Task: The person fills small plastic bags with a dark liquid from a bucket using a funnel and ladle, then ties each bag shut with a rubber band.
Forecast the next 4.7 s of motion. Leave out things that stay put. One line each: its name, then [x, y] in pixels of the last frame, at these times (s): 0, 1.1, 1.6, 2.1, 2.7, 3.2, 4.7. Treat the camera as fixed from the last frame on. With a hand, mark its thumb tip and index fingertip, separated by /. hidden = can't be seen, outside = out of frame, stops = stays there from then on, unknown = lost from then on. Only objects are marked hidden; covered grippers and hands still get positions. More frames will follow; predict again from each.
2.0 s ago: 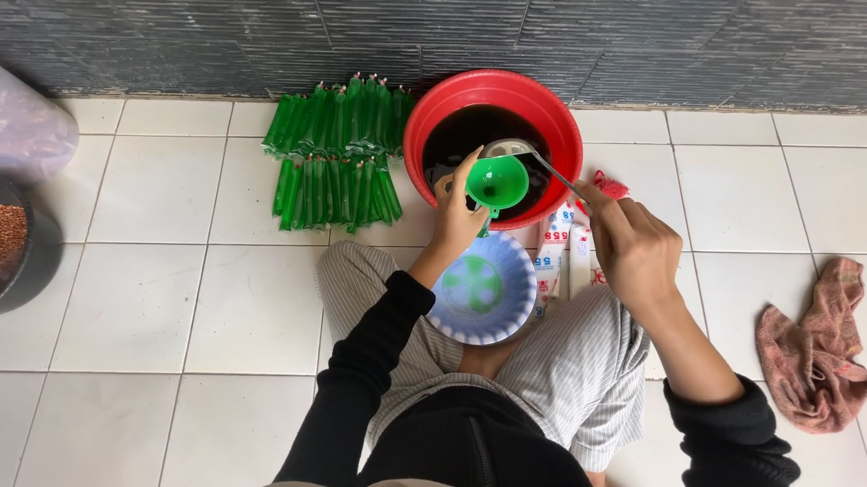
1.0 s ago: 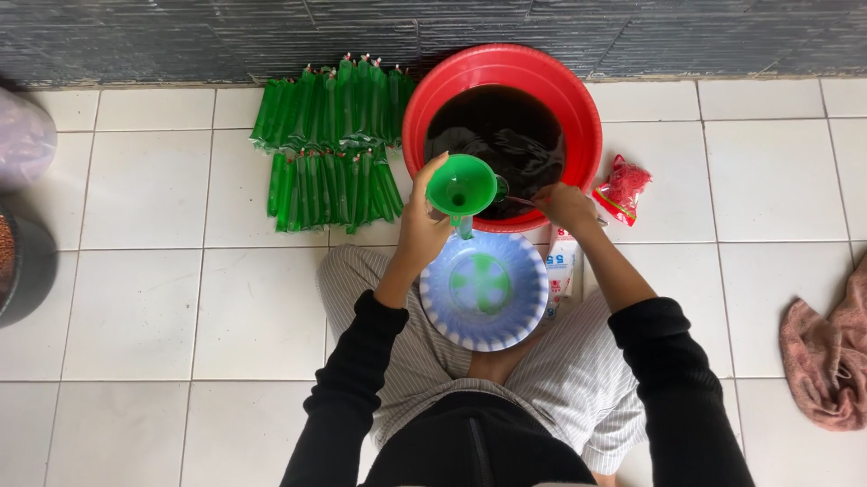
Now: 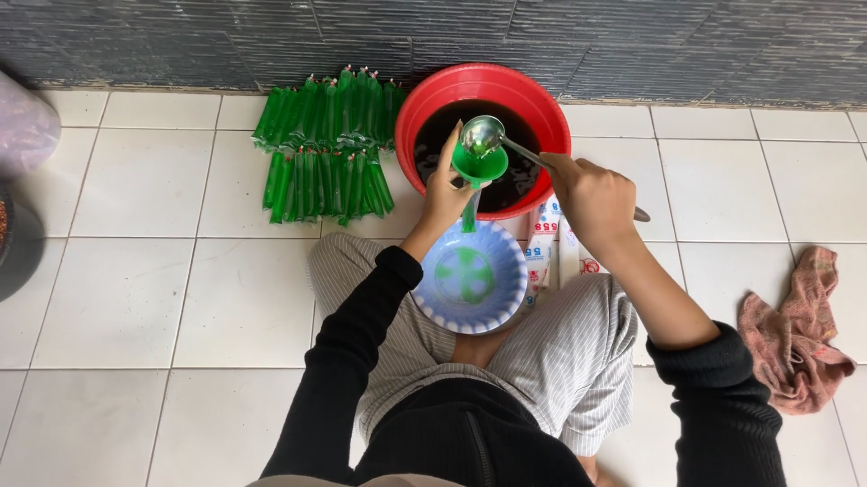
green plastic funnel: [480, 164] [457, 124] [455, 165] [468, 193] [481, 165] [481, 143] [483, 171]
metal ladle: [522, 150] [525, 182] [513, 192] [527, 163] [527, 158] [529, 153] [513, 172]
narrow plastic bag of green liquid: [470, 212] [454, 170] [449, 201] [455, 233] [466, 209] [472, 199] [434, 232]
left hand: [490, 180]/[458, 118] [471, 147]/[437, 85] [464, 180]/[441, 129] [472, 208]/[454, 160] [494, 187]/[466, 117] [492, 172]/[468, 90] [480, 196]/[491, 147]
right hand: [555, 169]/[550, 162] [545, 200]/[539, 196] [529, 195]/[523, 194] [566, 171]/[556, 170] [572, 185]/[562, 172] [577, 176]/[565, 170] [429, 220]/[427, 219]

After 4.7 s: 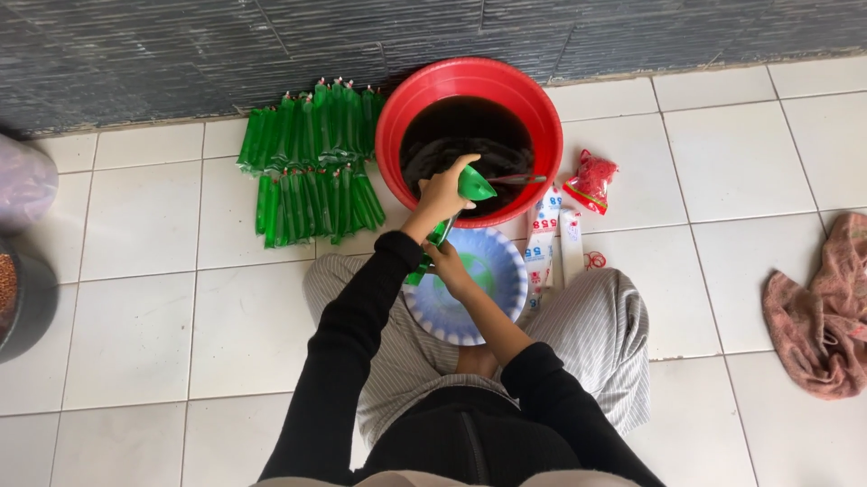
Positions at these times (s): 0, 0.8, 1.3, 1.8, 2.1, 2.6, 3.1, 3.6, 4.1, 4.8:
green plastic funnel: [473, 184] [474, 181] [450, 195] [464, 227] [470, 244] [475, 241] [482, 285] [469, 298] stops
narrow plastic bag of green liquid: [428, 252] [433, 249] [458, 245] [451, 269] [453, 283] [452, 278] [446, 272] [455, 277] [451, 268] [497, 278]
left hand: [473, 210]/[478, 159] [471, 202]/[472, 151] [466, 220]/[436, 155] [462, 241]/[436, 189] [472, 254]/[443, 199] [466, 259]/[430, 204] [459, 260]/[460, 258] [474, 263]/[474, 254] [465, 260]/[464, 248] [524, 283]/[509, 284]
right hand: [422, 240]/[422, 237] [417, 241]/[420, 237] [457, 252]/[462, 226] [496, 222]/[495, 221] [502, 235]/[504, 239] [502, 230]/[505, 241] [500, 280]/[506, 283] [462, 254]/[459, 256] [463, 245]/[460, 244] [594, 254]/[597, 251]

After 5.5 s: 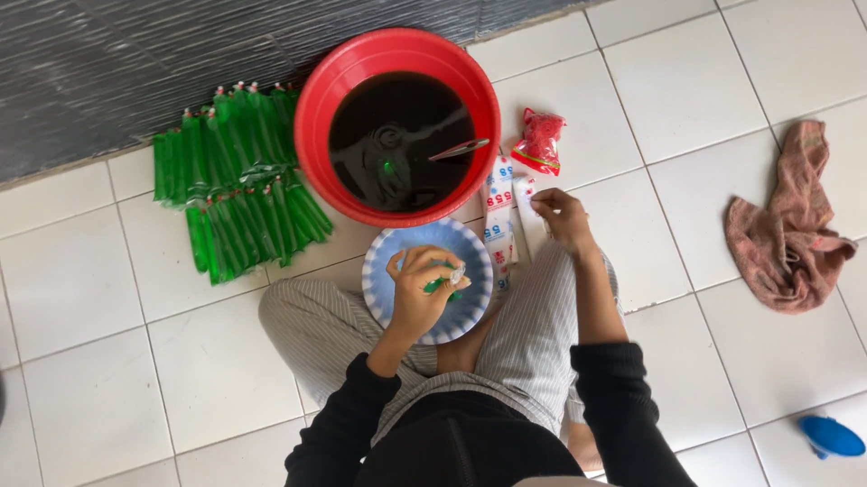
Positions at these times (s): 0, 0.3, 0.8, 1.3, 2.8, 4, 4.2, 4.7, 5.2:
narrow plastic bag of green liquid: [442, 281] [416, 296] [407, 317] [603, 361] [377, 266] [350, 297] [393, 282] [384, 280] [371, 304]
red rubber band: [534, 202] [433, 259] hidden hidden [414, 244] [347, 284] [358, 279] [393, 246] [383, 266]
left hand: [471, 275]/[462, 284] [444, 287]/[432, 295] [428, 288]/[415, 287] [592, 344]/[561, 336] [394, 268]/[379, 272] [350, 244]/[339, 251] [358, 246]/[356, 259] [367, 261]/[360, 272] [370, 280]/[368, 282]
right hand: [528, 204]/[531, 201] [433, 263]/[432, 260] [490, 242]/[490, 253] [473, 391]/[452, 384] [458, 247]/[449, 262] [356, 299]/[363, 308] [374, 286]/[381, 300] [410, 253]/[396, 231] [381, 278]/[392, 275]

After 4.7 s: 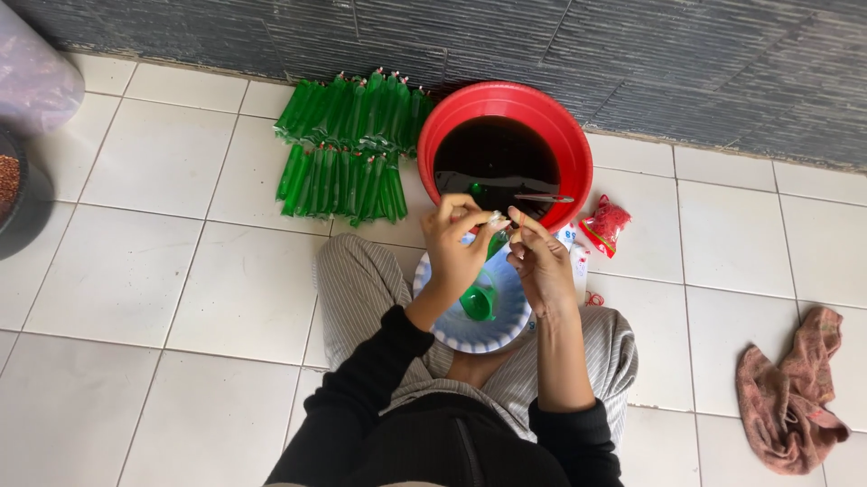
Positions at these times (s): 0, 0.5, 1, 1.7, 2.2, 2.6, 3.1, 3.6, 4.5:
narrow plastic bag of green liquid: [496, 242] [482, 253] [505, 248] [492, 270] [496, 267] [494, 263] [483, 263] [475, 274] [390, 198]
red rubber band: [507, 223] [501, 231] [525, 239] [517, 237] [513, 241] [514, 232] [500, 242] [475, 240] hidden
left hand: [503, 215]/[494, 220] [498, 230]/[499, 229] [530, 239]/[527, 208] [504, 233]/[509, 235] [506, 240]/[516, 245] [503, 236]/[510, 224] [496, 241]/[480, 210] [466, 237]/[474, 228] [386, 217]/[379, 207]
right hand: [521, 233]/[512, 213] [495, 238]/[503, 241] [524, 240]/[524, 234] [550, 244]/[560, 223] [545, 243]/[571, 222] [522, 233]/[547, 219] [508, 242]/[512, 231] [483, 231]/[494, 233] [386, 208]/[396, 200]

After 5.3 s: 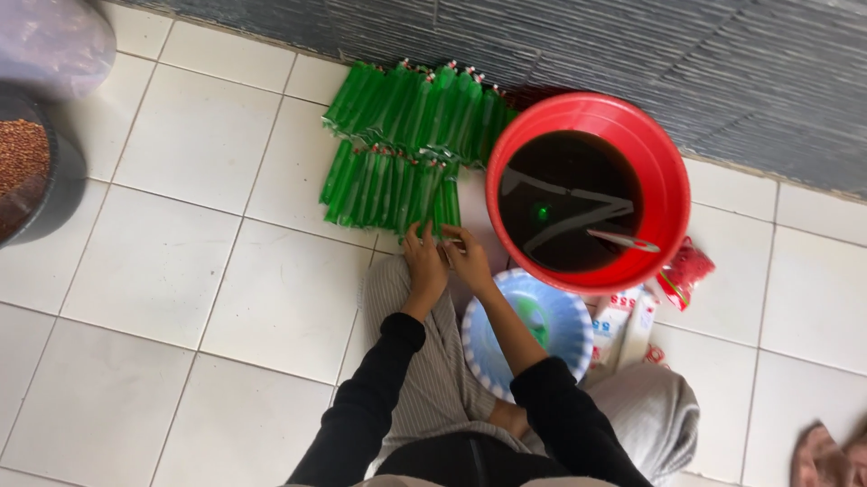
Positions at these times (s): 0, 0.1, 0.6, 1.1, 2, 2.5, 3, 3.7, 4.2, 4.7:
stack of empty clear plastic bags: hidden hidden hidden hidden [645, 384] [638, 382] [622, 374] [687, 410] [718, 358] [639, 320]
plastic wrapper printed 558: [608, 322] [608, 322] [608, 322] [608, 322] [649, 330] [651, 338] [653, 338] [667, 345] [682, 361] [690, 374]
left hand: [437, 247]/[428, 219] [451, 263]/[445, 239] [590, 345]/[603, 335] [609, 339]/[625, 302] [642, 335]/[620, 325] [627, 333]/[602, 322] [613, 330]/[587, 323] [626, 314]/[586, 301] [622, 345]/[616, 353] [604, 369]/[595, 370]
right hand: [447, 239]/[442, 224] [464, 267]/[464, 252] [622, 345]/[628, 334] [611, 342]/[647, 326] [633, 399]/[650, 376] [625, 384]/[633, 378] [621, 381]/[625, 371] [721, 453]/[713, 437] [775, 387]/[769, 373] [646, 349]/[650, 344]

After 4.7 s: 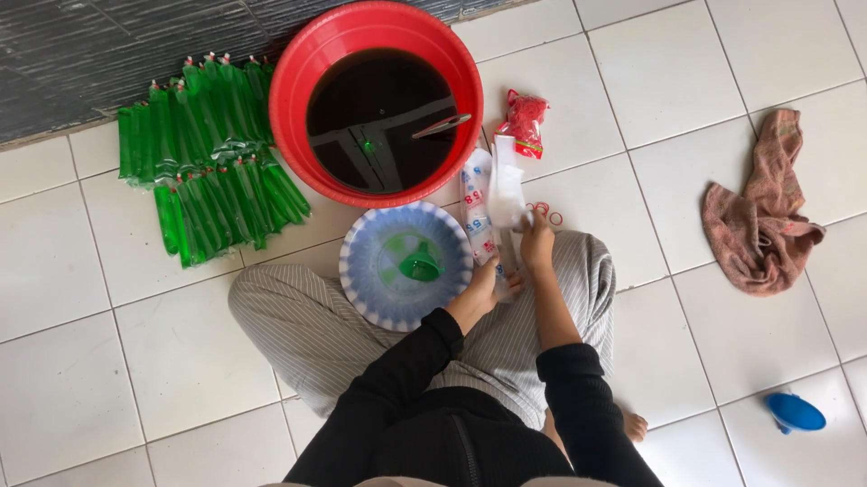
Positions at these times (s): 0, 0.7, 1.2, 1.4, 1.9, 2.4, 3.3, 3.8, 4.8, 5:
stack of empty clear plastic bags: [508, 193] [523, 234] [516, 242] [509, 242] [502, 227] [498, 225] [504, 250] [508, 272] [558, 301] [567, 296]
plastic wrapper printed 558: [480, 223] [495, 184] [495, 184] [495, 184] [495, 184] [495, 184] [495, 184] [495, 184] [489, 224] [500, 237]
left hand: [499, 254]/[500, 259] [540, 186]/[534, 199] [550, 232]/[538, 216] [530, 204]/[516, 209] [493, 207]/[493, 219] [472, 211]/[468, 215] [515, 257]/[488, 221] [490, 262]/[500, 243] [492, 258]/[495, 271] [503, 246]/[513, 238]
right hand: [525, 214]/[530, 209] [530, 256]/[527, 244] [547, 207]/[547, 205] [528, 209]/[539, 182] [505, 212]/[506, 216] [523, 190]/[529, 183] [504, 241]/[498, 253] [499, 247]/[500, 239] [559, 295]/[559, 276] [578, 297]/[571, 285]

